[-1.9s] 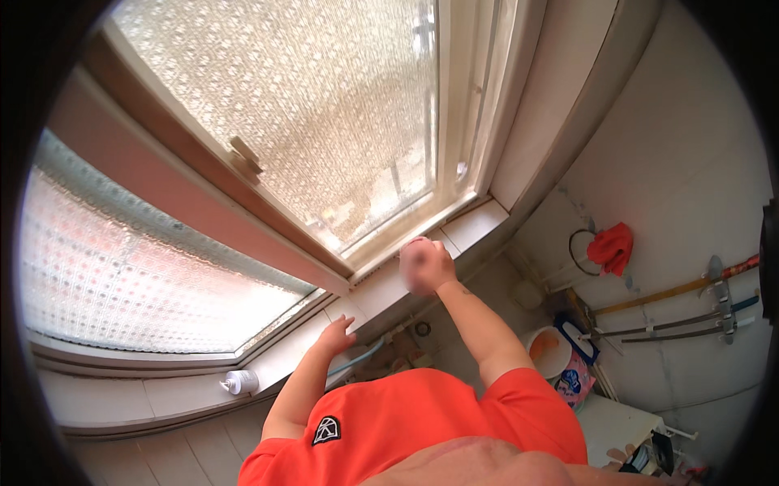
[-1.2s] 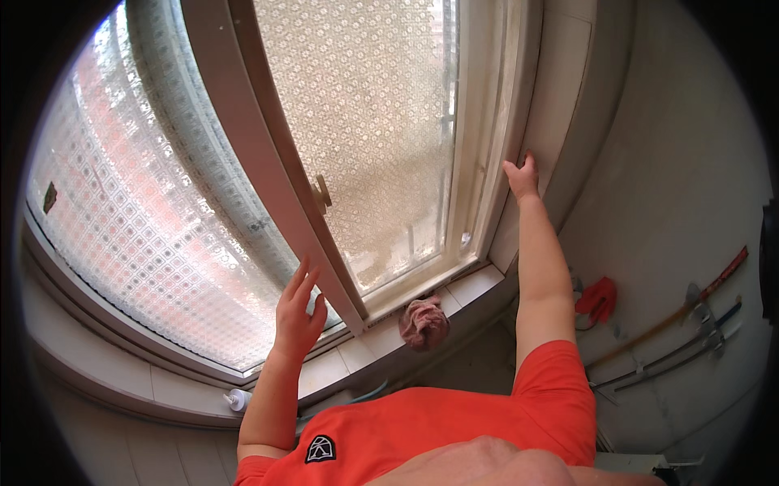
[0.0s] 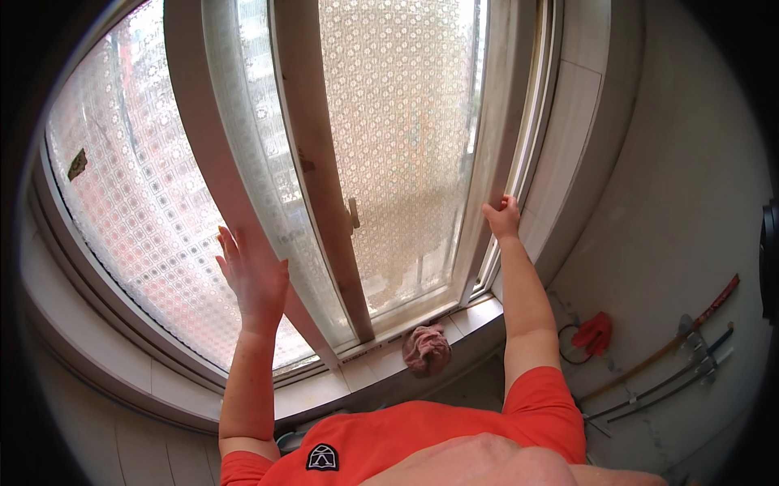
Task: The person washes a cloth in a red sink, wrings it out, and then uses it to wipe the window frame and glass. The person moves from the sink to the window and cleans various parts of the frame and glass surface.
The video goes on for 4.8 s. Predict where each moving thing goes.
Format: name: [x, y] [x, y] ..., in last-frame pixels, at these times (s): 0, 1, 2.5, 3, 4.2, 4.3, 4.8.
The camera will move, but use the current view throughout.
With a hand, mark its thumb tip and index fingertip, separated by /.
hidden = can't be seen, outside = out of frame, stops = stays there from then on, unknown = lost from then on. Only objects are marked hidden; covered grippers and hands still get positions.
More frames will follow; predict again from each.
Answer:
pink cloth: [426, 350] [426, 350] [501, 143] outside outside [404, 12] [479, 76]
sliding glass window sash: [359, 170] [214, 201] [209, 151] stops
left hand: [284, 261]/[237, 226] [131, 306]/[114, 298] [378, 173]/[399, 140] [382, 149]/[391, 119] [379, 145]/[390, 120] [385, 144]/[395, 120] [383, 130]/[389, 114]
right hand: [485, 205]/[500, 198] [368, 268]/[368, 243] [503, 163]/[518, 152] outside outside outside outside

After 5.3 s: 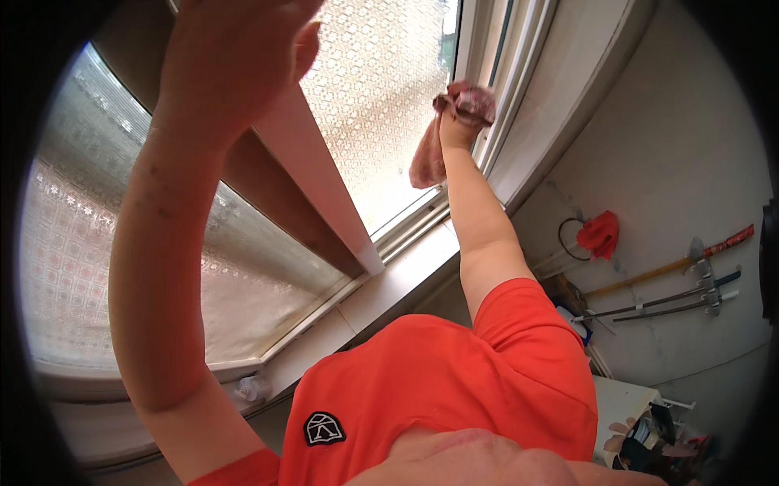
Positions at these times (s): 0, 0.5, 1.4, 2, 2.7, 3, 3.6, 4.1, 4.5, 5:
pink cloth: [450, 124] [477, 84] [392, 231] [414, 221] [402, 231] [423, 239] [420, 224] stops
left hand: [314, 19]/outside [347, 143]/[351, 115] [317, 131]/[330, 105] [309, 133]/[324, 107] [388, 244]/[399, 227] [407, 251]/[404, 223] [408, 254]/[399, 231] [414, 259]/[406, 243] [413, 256]/[408, 238] [411, 255]/[408, 236]
right hand: [446, 94]/[454, 91] [445, 80]/[466, 62] [401, 209]/[407, 207] [422, 200]/[427, 195] [400, 229]/[406, 220] [432, 228]/[429, 229] [435, 198]/[440, 199] [432, 201]/[436, 205] [432, 201]/[435, 204] [441, 197]/[443, 200]

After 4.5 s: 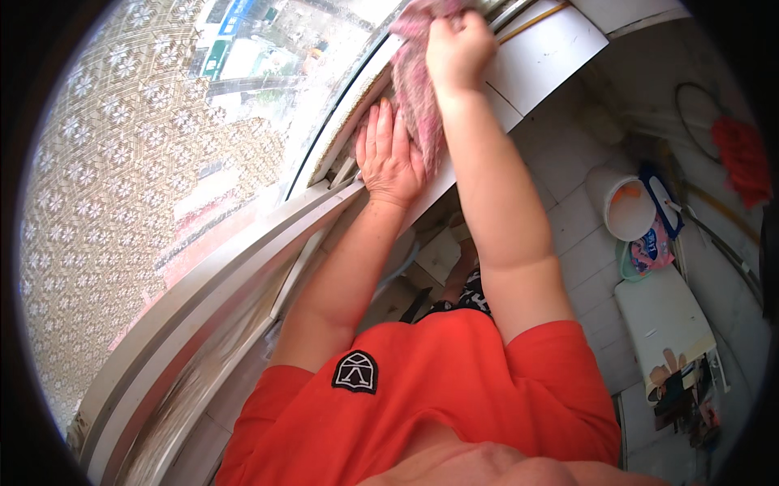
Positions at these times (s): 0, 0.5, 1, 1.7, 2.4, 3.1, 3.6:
pink cloth: [416, 80] [419, 80] [406, 96] [392, 106] [388, 110] [400, 111] [420, 106]
left hand: [417, 143]/[399, 112] [414, 141]/[398, 108] [421, 159]/[407, 130] [424, 153]/[411, 122] [421, 154]/[408, 122] [420, 153]/[408, 124] [425, 151]/[417, 125]
right hand: [427, 31]/[436, 34] [446, 17]/[454, 22] [422, 38]/[432, 38] [408, 53]/[415, 51] [393, 70]/[406, 65] [399, 63]/[409, 58] [405, 46]/[412, 34]

